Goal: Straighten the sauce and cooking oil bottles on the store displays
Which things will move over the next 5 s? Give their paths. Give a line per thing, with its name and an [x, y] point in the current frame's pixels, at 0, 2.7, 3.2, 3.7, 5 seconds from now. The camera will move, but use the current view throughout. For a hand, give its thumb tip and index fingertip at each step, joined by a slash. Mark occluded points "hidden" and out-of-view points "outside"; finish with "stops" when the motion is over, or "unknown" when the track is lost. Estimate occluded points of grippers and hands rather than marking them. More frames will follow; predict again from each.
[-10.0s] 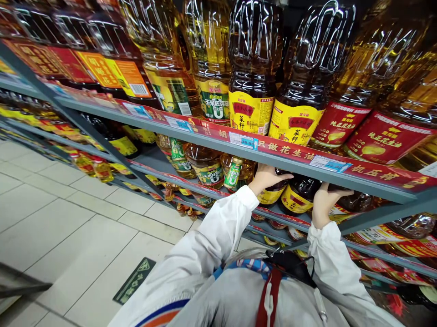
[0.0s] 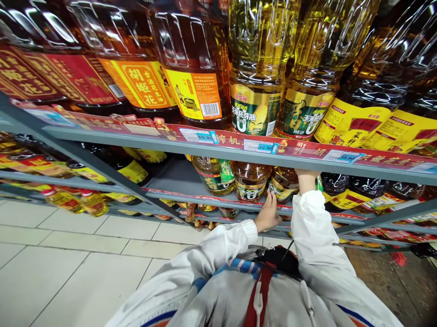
left hand: [279, 218]/[275, 192] [219, 188]/[200, 160] [212, 185]/[202, 157] unknown

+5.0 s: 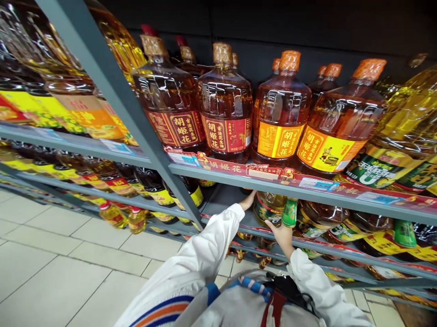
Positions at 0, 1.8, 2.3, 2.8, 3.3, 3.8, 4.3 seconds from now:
corn oil jug with green label: [271, 208] [277, 200] [277, 200] [277, 200] hidden hidden hidden
amber oil bottle with red label: hidden [110, 169] [110, 169] [110, 169] [110, 169] [105, 171] [101, 172]
left hand: [259, 186]/[264, 187] outside unknown

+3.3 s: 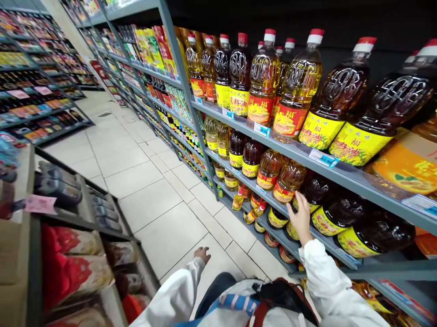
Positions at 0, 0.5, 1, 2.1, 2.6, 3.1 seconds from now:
left hand: [214, 252]/[211, 248] [254, 176]/[258, 168] [279, 168]/[277, 149] [220, 164]/[223, 158] [229, 150]/[229, 139] unknown
right hand: [289, 204]/[295, 191] [285, 166]/[301, 166] [285, 168]/[299, 168] [247, 147]/[257, 146] stops

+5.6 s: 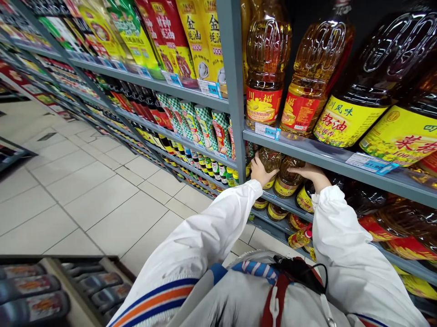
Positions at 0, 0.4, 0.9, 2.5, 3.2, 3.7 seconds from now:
left hand: [278, 171]/[257, 152] [274, 168]/[261, 148] [277, 168]/[261, 151] [253, 184]/[250, 177] [240, 209]/[240, 204] [264, 124]/[259, 90]

